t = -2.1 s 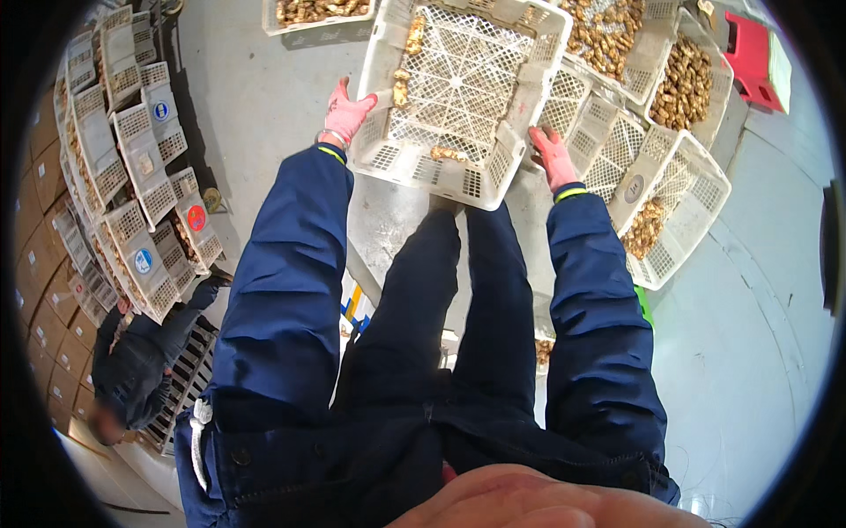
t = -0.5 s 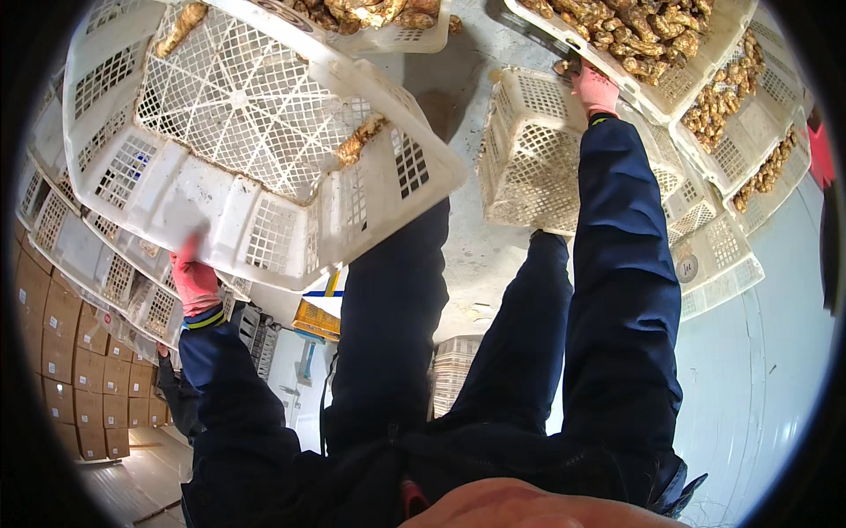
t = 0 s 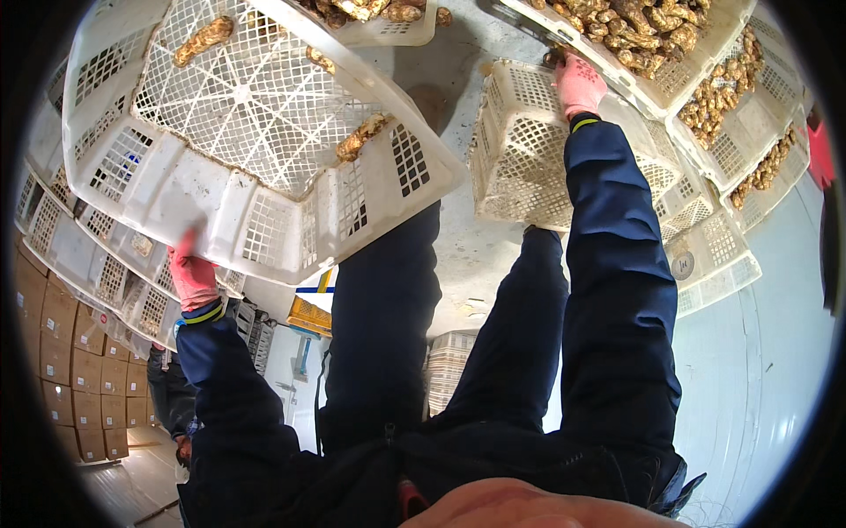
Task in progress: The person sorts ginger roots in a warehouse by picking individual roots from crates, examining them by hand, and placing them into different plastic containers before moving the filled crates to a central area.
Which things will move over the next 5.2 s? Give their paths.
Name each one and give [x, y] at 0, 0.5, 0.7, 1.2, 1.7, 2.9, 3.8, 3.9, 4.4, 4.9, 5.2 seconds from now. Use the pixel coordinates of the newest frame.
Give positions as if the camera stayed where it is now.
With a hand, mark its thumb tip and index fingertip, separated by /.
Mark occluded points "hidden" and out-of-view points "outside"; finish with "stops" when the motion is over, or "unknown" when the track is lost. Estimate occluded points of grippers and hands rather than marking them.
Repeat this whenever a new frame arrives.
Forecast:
nearly empty white plastic crate: [249, 127] [256, 125] [263, 130] [275, 125] [272, 165] [608, 283] stops
small brown ginger root: [553, 58] [548, 60] [553, 60] [554, 59] [588, 83] [565, 255] [370, 324] [254, 285] [319, 151] hidden hidden
left hand: [188, 233]/[187, 216] [186, 239]/[180, 220] [189, 240]/[183, 220] [185, 245]/[173, 222] [195, 264]/[178, 239] [268, 236]/[275, 219] [152, 301]/[154, 294] [150, 296]/[153, 289] unknown
right hand: [559, 62]/[568, 56] [560, 57]/[556, 40] [564, 66]/[562, 55] [564, 57]/[562, 50] [570, 87]/[582, 72] [573, 235]/[569, 216] [376, 265]/[383, 262] [257, 219]/[265, 214] [326, 80]/[340, 84] unknown

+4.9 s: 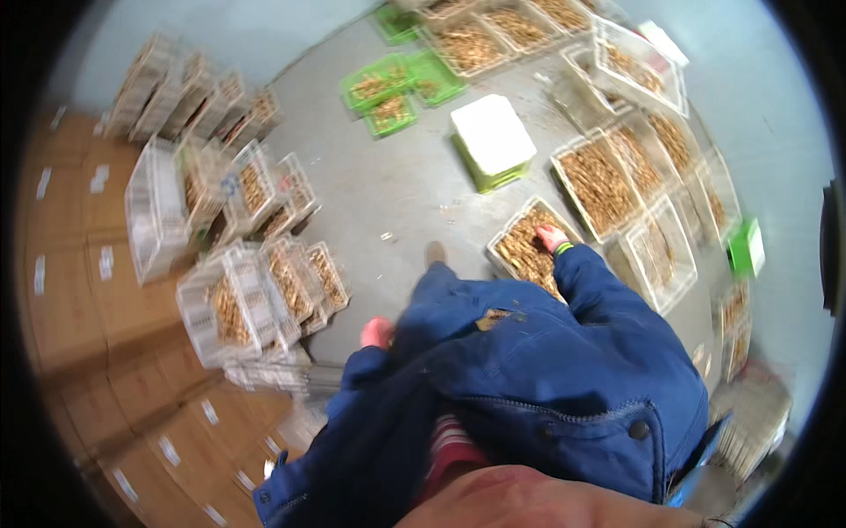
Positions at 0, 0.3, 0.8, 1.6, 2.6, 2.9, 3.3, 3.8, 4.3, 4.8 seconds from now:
white plastic crate full of ginger roots: [598, 185] [598, 185] [598, 185] [598, 185] [598, 185] [607, 195] [602, 188] [616, 170] [635, 185] [638, 186]
small brown ginger root: [539, 240] [577, 283] [554, 269] hidden hidden hidden hidden hidden hidden hidden
left hand: [377, 314]/[383, 316] [367, 243]/[371, 247] [406, 166]/[409, 170] [509, 131]/[506, 136] [596, 148]/[585, 142] [594, 155]/[588, 155] [596, 141]/[593, 141] [621, 101]/[618, 104] [644, 95]/[642, 101] [655, 98]/[652, 103]
right hand: [535, 227]/[533, 227] [579, 272]/[578, 274] [565, 260]/[562, 258] [544, 318]/[538, 317] [613, 242]/[611, 251] [624, 242]/[623, 248] [609, 250]/[606, 253] [607, 263]/[600, 259] [616, 260]/[614, 256] [614, 251]/[611, 251]

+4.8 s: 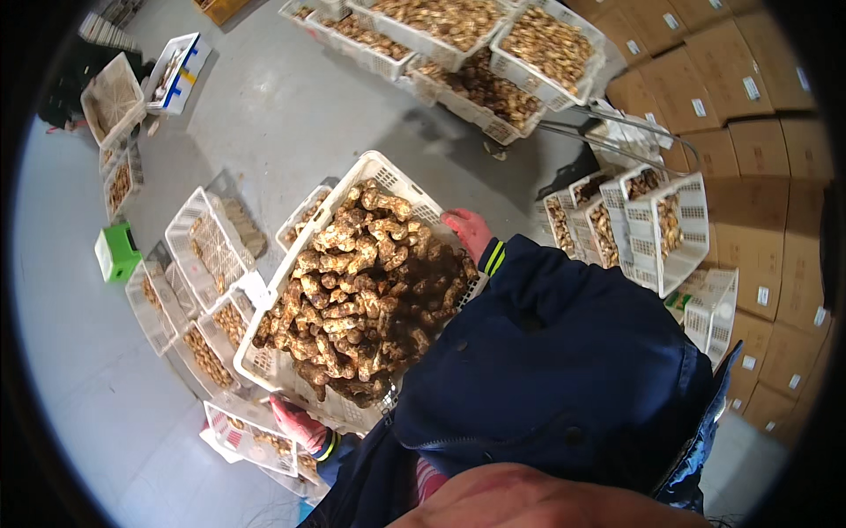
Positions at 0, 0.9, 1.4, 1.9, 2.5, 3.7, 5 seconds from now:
white plastic crate full of ginger roots: [364, 293] [384, 320] [374, 328] [376, 356] [395, 482] outside [225, 500]
left hand: [273, 400]/[278, 391] [249, 370]/[253, 358] [235, 302]/[249, 296] [246, 253]/[257, 253] [369, 518]/[388, 487] unknown
right hand: [445, 218]/[440, 218] [490, 266]/[489, 261] [497, 339]/[496, 332] [469, 408]/[469, 399] [416, 493]/[422, 487] outside outside

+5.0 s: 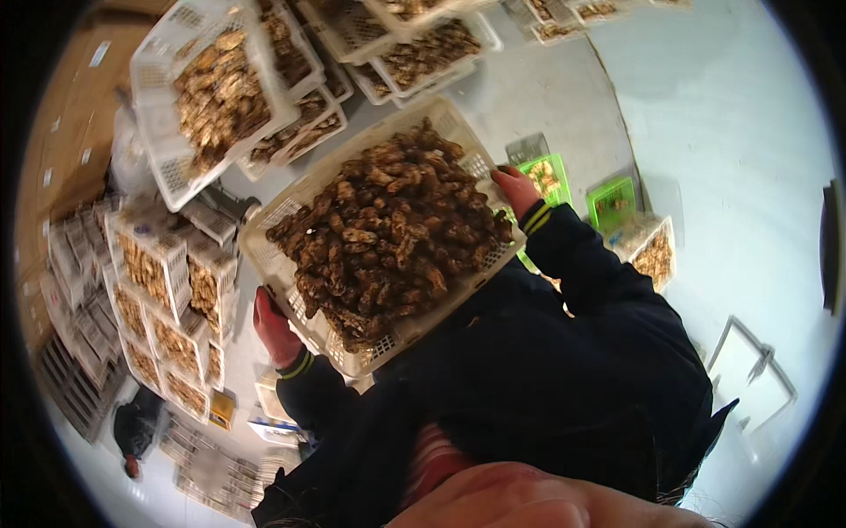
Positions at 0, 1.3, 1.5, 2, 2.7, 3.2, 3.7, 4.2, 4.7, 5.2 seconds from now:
white plastic crate full of ginger roots: [386, 235] [396, 245] [389, 250] [349, 285] [355, 277] [358, 276] [367, 272] [445, 218] [535, 170] [722, 82]
left hand: [263, 295]/[270, 284] [277, 303]/[282, 294] [279, 314]/[284, 305] [271, 359]/[275, 350] [268, 357]/[273, 347] [260, 352]/[268, 341] [251, 334]/[263, 329] [277, 253]/[289, 252] [398, 90]/[396, 105] unknown
right hand: [495, 172]/[491, 173] [517, 169]/[506, 167] [501, 164]/[492, 165] [438, 168]/[433, 163] [437, 170]/[436, 154] [450, 180]/[447, 165] [469, 194]/[468, 186] [554, 180]/[545, 177] [608, 209]/[605, 204] [758, 191]/[751, 174]

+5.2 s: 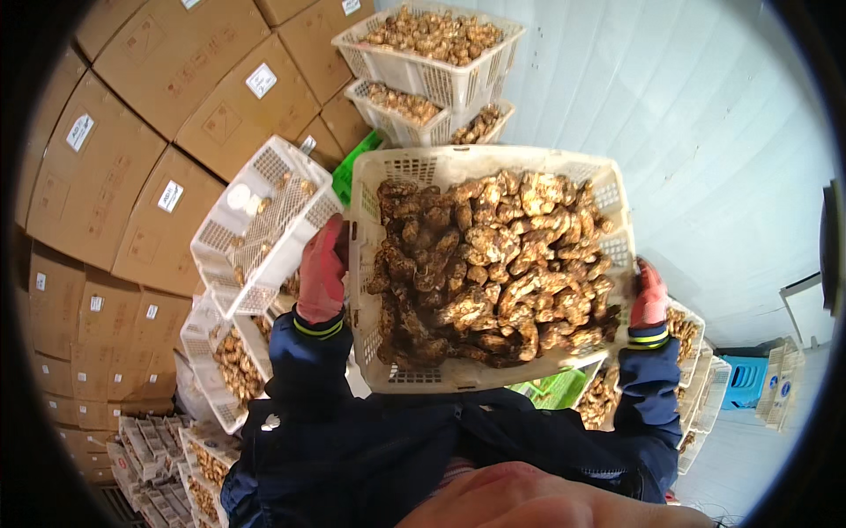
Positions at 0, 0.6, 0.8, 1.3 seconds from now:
white plastic crate full of ginger roots: [489, 268] [488, 291] [493, 306] [495, 309]
left hand: [338, 222]/[359, 226] [298, 253]/[329, 234] [292, 269]/[323, 247] [294, 271]/[313, 252]
right hand: [649, 269]/[637, 258] [673, 248]/[670, 225] [689, 240]/[687, 216] [662, 217]/[656, 191]

